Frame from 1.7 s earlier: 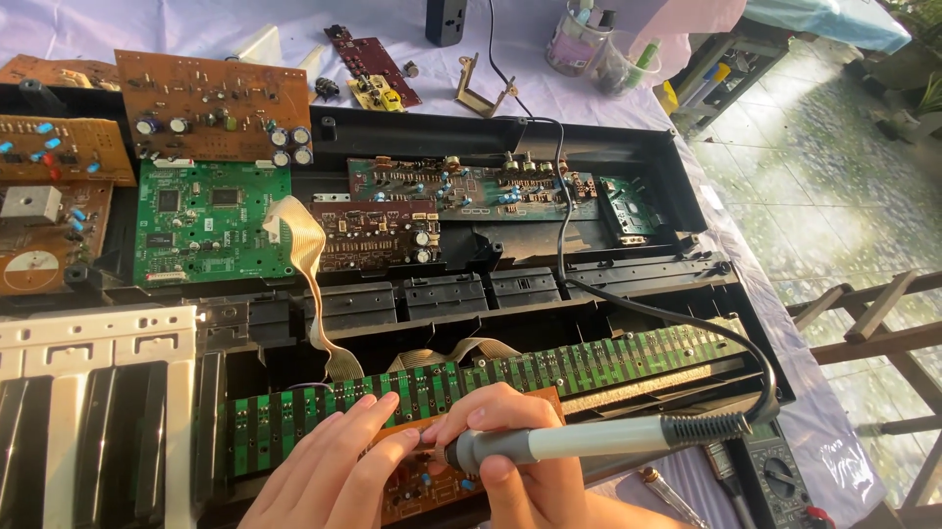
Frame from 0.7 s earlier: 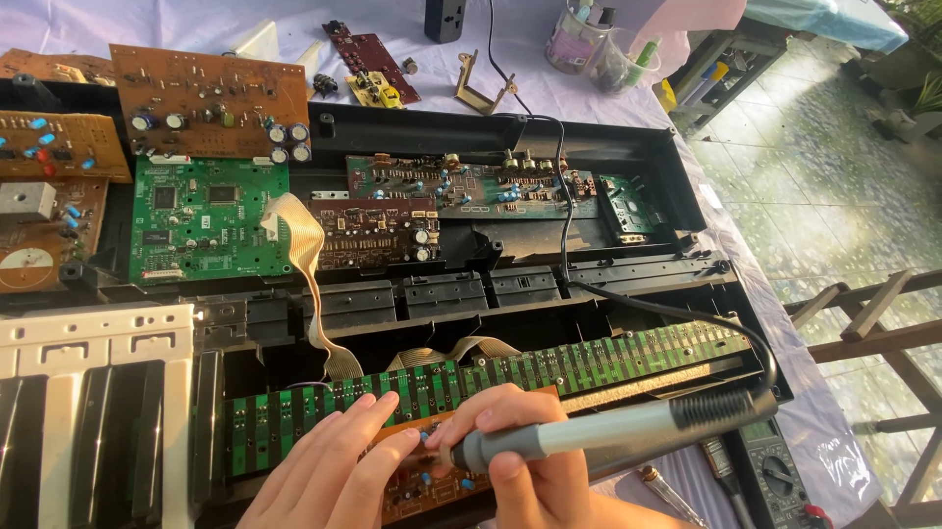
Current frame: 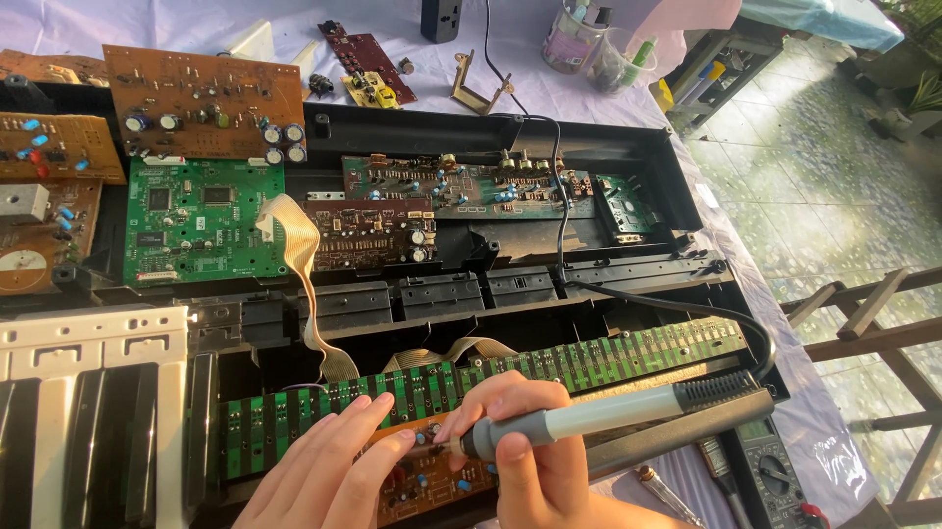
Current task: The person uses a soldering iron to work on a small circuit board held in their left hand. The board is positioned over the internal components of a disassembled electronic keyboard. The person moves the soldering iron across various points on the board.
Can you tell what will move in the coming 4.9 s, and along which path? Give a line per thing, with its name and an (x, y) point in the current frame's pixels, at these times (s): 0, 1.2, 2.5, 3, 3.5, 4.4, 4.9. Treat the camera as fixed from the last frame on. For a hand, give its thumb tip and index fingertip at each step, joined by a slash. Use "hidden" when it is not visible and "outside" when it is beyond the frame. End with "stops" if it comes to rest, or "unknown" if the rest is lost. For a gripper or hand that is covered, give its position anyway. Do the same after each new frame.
grey and white soldering iron: (580, 419) (573, 417) (561, 425) (530, 421) (511, 424) (524, 431) (521, 435)
left hand: (421, 483)/(413, 435) (410, 475)/(409, 431) outside unknown
right hand: (520, 439)/(494, 414) (509, 431)/(488, 414) (508, 439)/(485, 411) (470, 439)/(454, 411) (450, 445)/(432, 418) (462, 453)/(449, 420) (455, 455)/(444, 425)

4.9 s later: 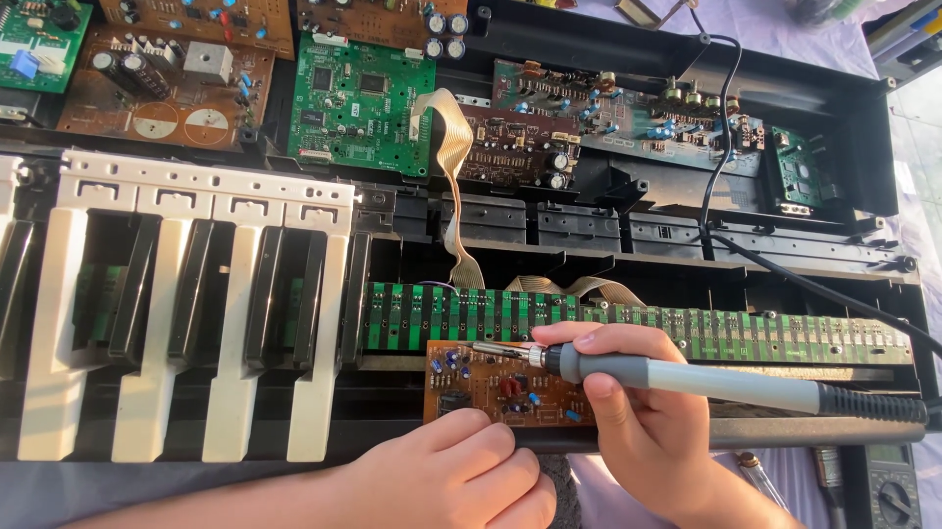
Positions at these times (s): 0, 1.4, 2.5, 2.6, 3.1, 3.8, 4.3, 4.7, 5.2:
grey and white soldering iron: (680, 378) (685, 370) (696, 366) (700, 369) (691, 387) (658, 379) (615, 299) (611, 318) (619, 345)
left hand: (546, 488)/(529, 482) (544, 488)/(528, 482) (545, 485)/(525, 483) (547, 487)/(526, 484) (537, 489)/(523, 486) (521, 494)/(495, 511) (517, 479)/(502, 494) (516, 462)/(506, 472) (518, 491)/(493, 516)
right hand: (604, 378)/(585, 348) (612, 376)/(595, 346) (622, 367)/(609, 347) (628, 368)/(616, 348) (614, 394)/(603, 363) (593, 398)/(580, 363) (534, 342)/(519, 309) (560, 352)/(537, 316) (539, 383)/(521, 348)

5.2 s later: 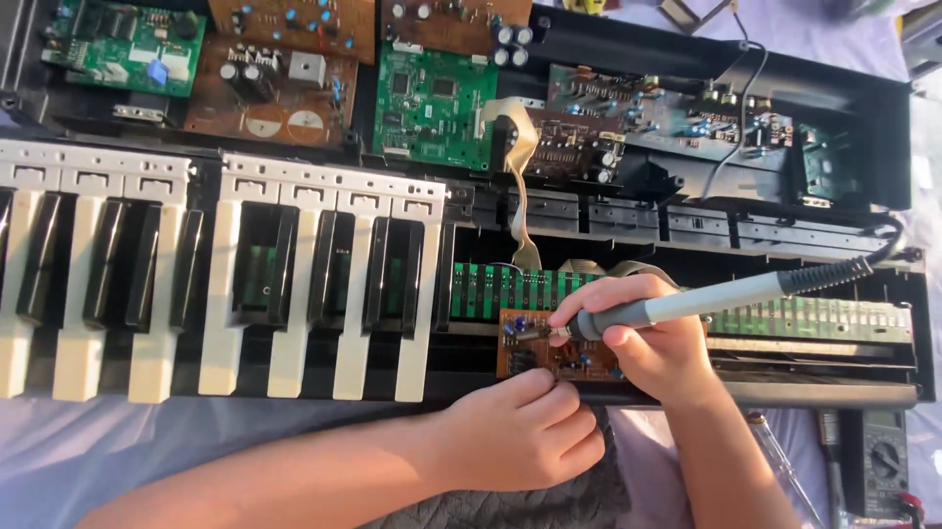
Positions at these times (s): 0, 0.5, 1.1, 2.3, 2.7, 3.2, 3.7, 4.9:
grey and white soldering iron: (677, 306) (714, 336) (702, 329) (712, 338) (703, 375) (712, 359) (719, 329) (717, 334)
left hand: (584, 418)/(562, 438) (585, 412)/(573, 415) (561, 403)/(573, 398) (578, 410)/(560, 415) (580, 408)/(563, 413) (578, 411)/(562, 415) (578, 410)/(562, 415) (514, 357)/(545, 378)
right hand: (615, 333)/(593, 308) (639, 352)/(627, 317) (648, 347)/(624, 325) (647, 353)/(629, 330) (636, 375)/(625, 350) (651, 364)/(632, 345) (662, 347)/(643, 316) (651, 352)/(631, 326)

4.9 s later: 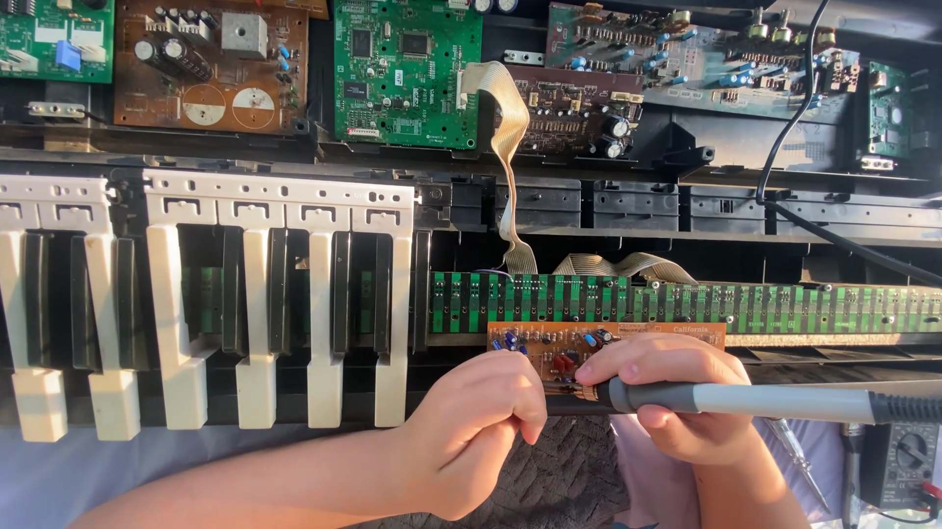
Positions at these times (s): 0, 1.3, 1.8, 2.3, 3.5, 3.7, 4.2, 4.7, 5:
grey and white soldering iron: (730, 400) (764, 365) (765, 409) (768, 437) (798, 392) stops
left hand: (493, 408)/(525, 441) (511, 414)/(540, 444) (513, 410)/(545, 442) (536, 412)/(554, 434) (580, 394)/(588, 375) (575, 395)/(585, 380) (584, 397)/(585, 380) (573, 389)/(584, 378) (567, 394)/(585, 379)
right hand: (648, 415)/(629, 375) (703, 389)/(669, 347) (696, 418)/(670, 379) (705, 444)/(679, 396) (748, 397)/(718, 361) stops

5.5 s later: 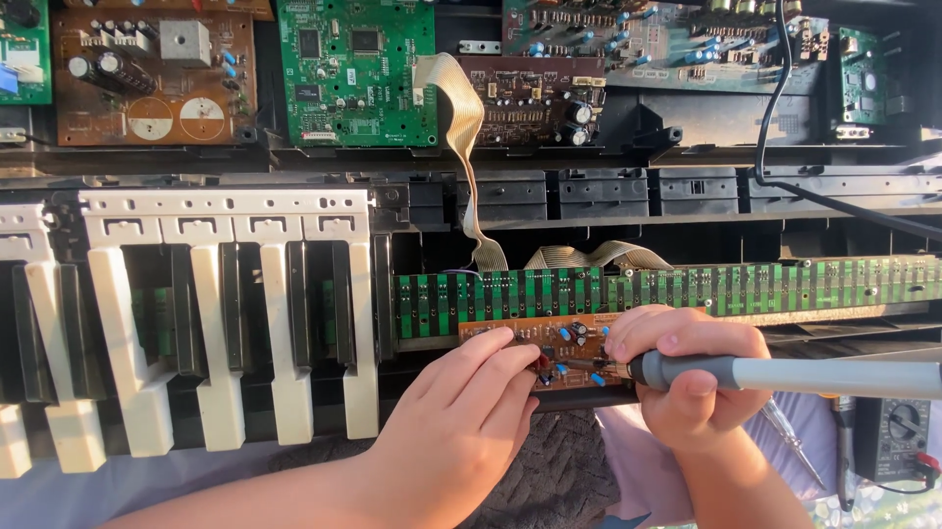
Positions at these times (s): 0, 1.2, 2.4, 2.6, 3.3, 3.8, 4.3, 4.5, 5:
grey and white soldering iron: (777, 317) (790, 347) (785, 454) (783, 419) (774, 387) (783, 383) (803, 383) (798, 378) (791, 368)
left hand: (531, 394)/(531, 373) (527, 386)/(548, 359) (532, 392)/(534, 353) (531, 382)/(532, 350) (531, 385)/(534, 349) (542, 386)/(542, 356) (547, 413)/(563, 376) (546, 410)/(570, 364) (546, 387)/(555, 359)
right hand: (705, 380)/(682, 347) (753, 358)/(714, 327) (707, 450)/(688, 403) (717, 425)/(693, 381) (715, 397)/(690, 360) (734, 395)/(700, 357) (717, 398)/(684, 360) (718, 392)/(684, 361) (713, 383)/(675, 351)

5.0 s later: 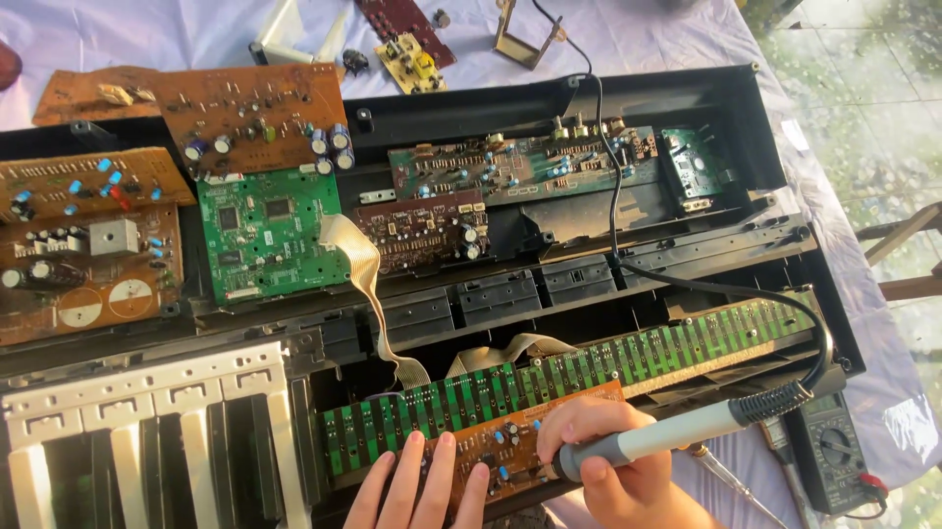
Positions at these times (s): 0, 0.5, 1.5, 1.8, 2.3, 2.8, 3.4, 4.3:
grey and white soldering iron: (655, 436) (652, 436) (650, 433) (650, 432) (647, 431) (661, 433) (668, 436) (646, 462)
left hand: (487, 492)/(487, 462) (486, 492)/(480, 462) (487, 492)/(484, 462) (477, 493)/(473, 463) (470, 474)/(453, 433) (482, 466)/(453, 433) (496, 478)/(463, 437) (476, 475)/(454, 435)
right hand: (594, 466)/(571, 437) (590, 463)/(565, 438) (588, 462)/(565, 436) (589, 462)/(564, 436) (587, 458)/(565, 430) (607, 450)/(577, 426) (617, 449)/(585, 416) (576, 468)/(556, 430)

